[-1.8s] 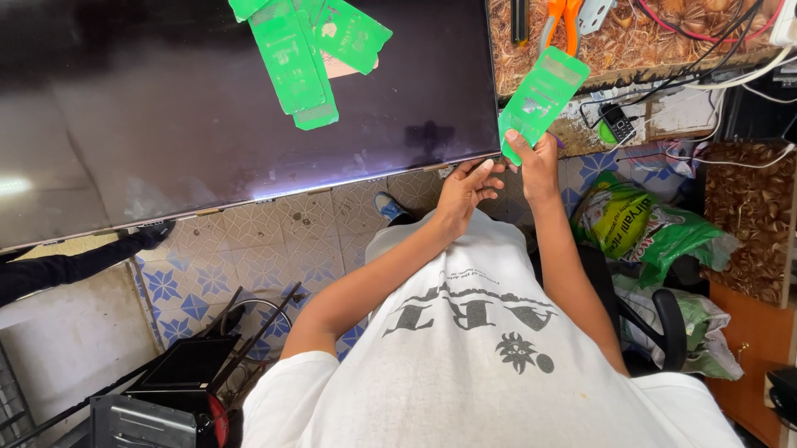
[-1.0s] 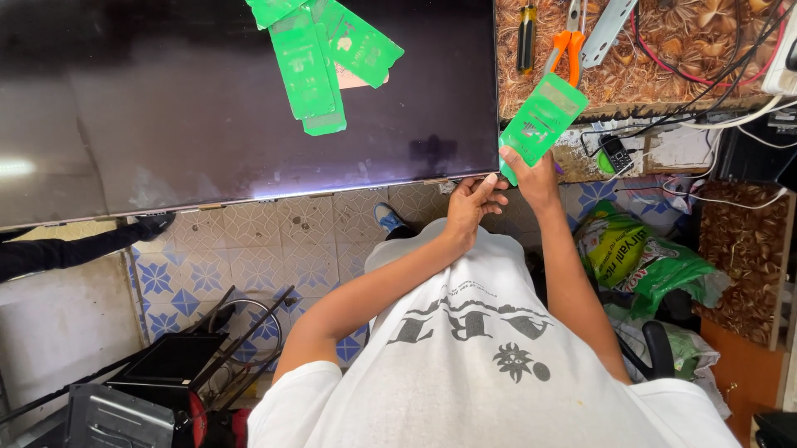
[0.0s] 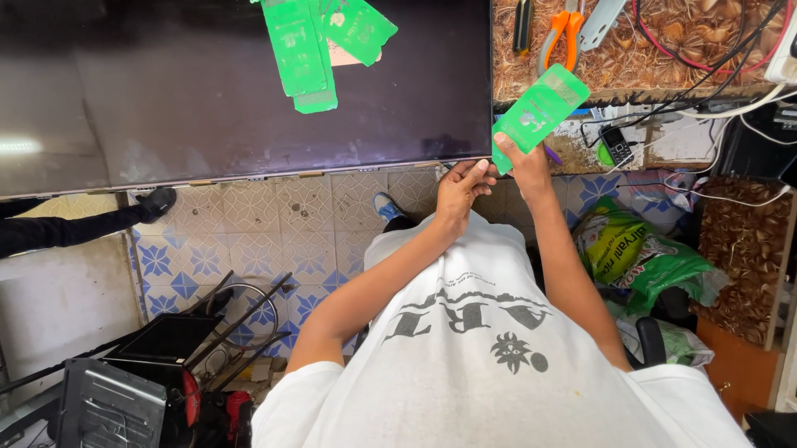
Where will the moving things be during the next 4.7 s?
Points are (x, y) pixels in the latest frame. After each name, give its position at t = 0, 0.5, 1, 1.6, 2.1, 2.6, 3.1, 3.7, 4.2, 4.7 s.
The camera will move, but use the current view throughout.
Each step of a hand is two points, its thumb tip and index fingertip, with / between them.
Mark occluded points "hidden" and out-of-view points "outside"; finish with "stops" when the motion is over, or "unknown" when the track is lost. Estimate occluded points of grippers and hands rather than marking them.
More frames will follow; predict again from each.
green plastic card: (539, 116) (541, 113) (543, 124) (541, 117) (536, 108) (533, 106) (532, 101) (526, 118) (477, 162) (477, 162)
left hand: (483, 163)/(486, 161) (484, 163)/(486, 160) (485, 163)/(488, 160) (483, 164)/(487, 161) (484, 163)/(487, 161) (485, 164)/(487, 162) (485, 164)/(489, 161) (488, 165)/(490, 160) (416, 221)/(427, 212) (270, 297)/(277, 288)
right hand: (499, 134)/(507, 138) (502, 133)/(504, 142) (502, 137)/(502, 151) (498, 133)/(500, 151) (498, 133)/(499, 145) (497, 130)/(497, 137) (496, 123)/(496, 127) (511, 135)/(509, 156) (476, 200)/(478, 217) (337, 289)/(337, 288)

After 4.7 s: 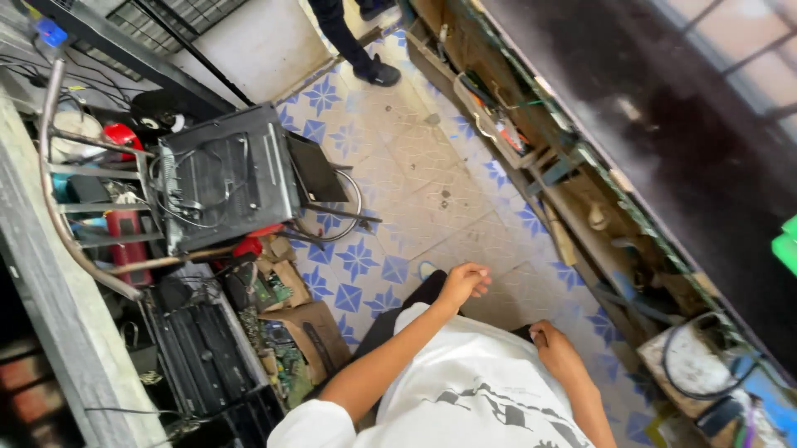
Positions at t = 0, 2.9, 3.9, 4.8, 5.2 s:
clear plastic bottle with white cap: hidden hidden (530, 203) outside outside
left hand: (484, 272)/(490, 271) outside (523, 208)/(546, 206) outside outside
right hand: (539, 336)/(531, 332) (450, 125)/(444, 141) (464, 299)/(463, 300) outside outside

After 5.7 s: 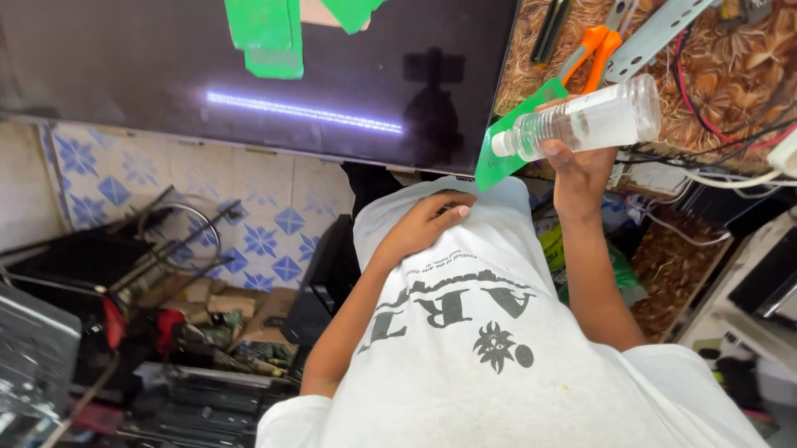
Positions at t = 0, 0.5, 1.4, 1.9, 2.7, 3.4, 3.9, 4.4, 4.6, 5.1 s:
clear plastic bottle with white cap: (580, 121) (586, 131) (587, 138) (588, 133) (587, 116) (588, 103) (584, 106) (676, 57) (724, 64) (773, 33)
left hand: (464, 210)/(475, 200) (442, 201)/(450, 190) (441, 200)/(449, 189) (441, 194)/(450, 183) (443, 190)/(450, 177) (442, 190)/(449, 179) (440, 191)/(447, 179) (441, 194)/(449, 182) (443, 194)/(451, 181) (460, 194)/(469, 185)
right hand: (546, 139)/(570, 93) (540, 142)/(604, 101) (543, 156)/(596, 108) (542, 146)/(601, 105) (530, 129)/(608, 82) (533, 121)/(615, 71) (531, 124)/(610, 72) (698, 74)/(681, 30) (744, 80)/(703, 41) (772, 54)/(749, 30)

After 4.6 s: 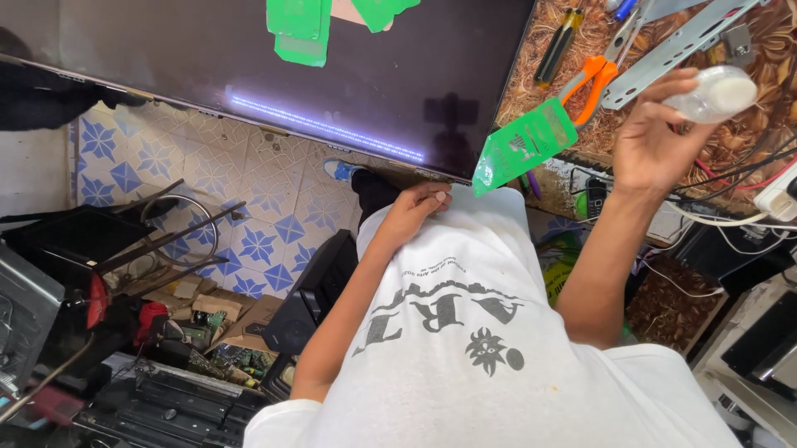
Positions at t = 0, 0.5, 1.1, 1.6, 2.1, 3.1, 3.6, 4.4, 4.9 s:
clear plastic bottle with white cap: (710, 96) (755, 75) outside (769, 88) (753, 93) stops
left hand: (441, 196)/(450, 187) (456, 197)/(466, 192) (451, 193)/(462, 190) (460, 193)/(472, 191) (461, 188)/(465, 184) stops
right hand: (728, 110)/(691, 73) (755, 96)/(733, 68) (796, 125)/(794, 100) (777, 111)/(746, 59) (551, 172)/(515, 193) (497, 148)/(489, 153) (500, 147)/(498, 146) (489, 157)/(486, 162) (493, 145)/(507, 127)

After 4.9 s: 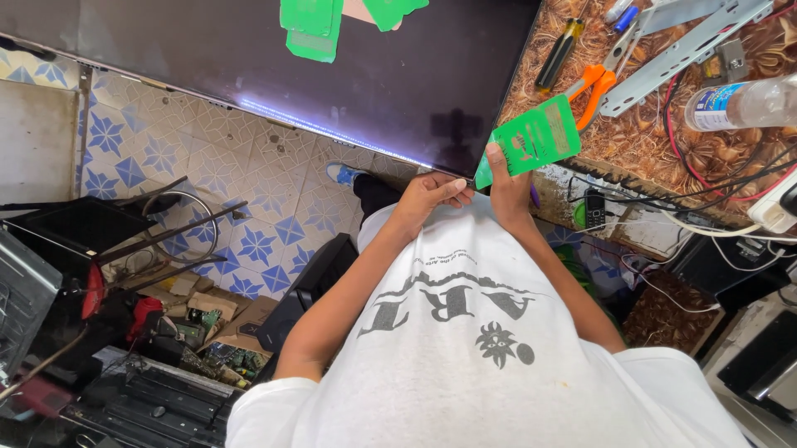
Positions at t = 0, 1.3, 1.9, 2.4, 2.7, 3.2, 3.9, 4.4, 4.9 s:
green plastic card: (529, 141) (532, 138) (527, 131) (527, 126) (526, 122) (533, 108) (534, 113) (527, 128) (535, 112)
right hand: (496, 146)/(509, 130) (495, 148)/(490, 150) (502, 139)/(514, 116) (500, 130)/(525, 105) (505, 125)/(504, 121) (513, 115)/(505, 142) (510, 118)/(505, 118) (495, 136)/(501, 128) (499, 123)/(510, 112)

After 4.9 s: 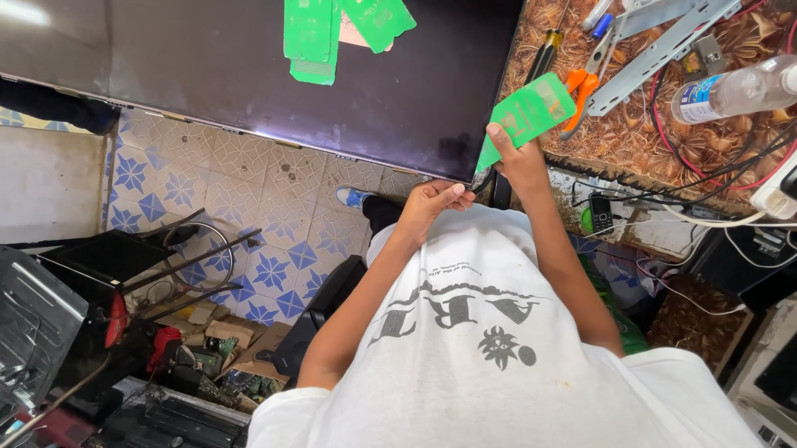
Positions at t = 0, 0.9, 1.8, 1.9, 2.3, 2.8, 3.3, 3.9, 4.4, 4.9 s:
green plastic card: (526, 118) (510, 120) (512, 105) (513, 103) (512, 99) (515, 89) (528, 89) (529, 97) stops
clear plastic bottle with white cap: (737, 92) (737, 92) (737, 92) (737, 92) (737, 92) (737, 92) (737, 92) (737, 92) (750, 79) (526, 185)
right hand: (492, 131)/(503, 121) (495, 126)/(492, 134) (498, 112)/(496, 123) (496, 111)/(497, 120) (501, 110)/(498, 120) (506, 100)/(506, 115) (499, 104)/(501, 111) (727, 153)/(779, 153) (714, 89)/outside (515, 179)/(514, 172)

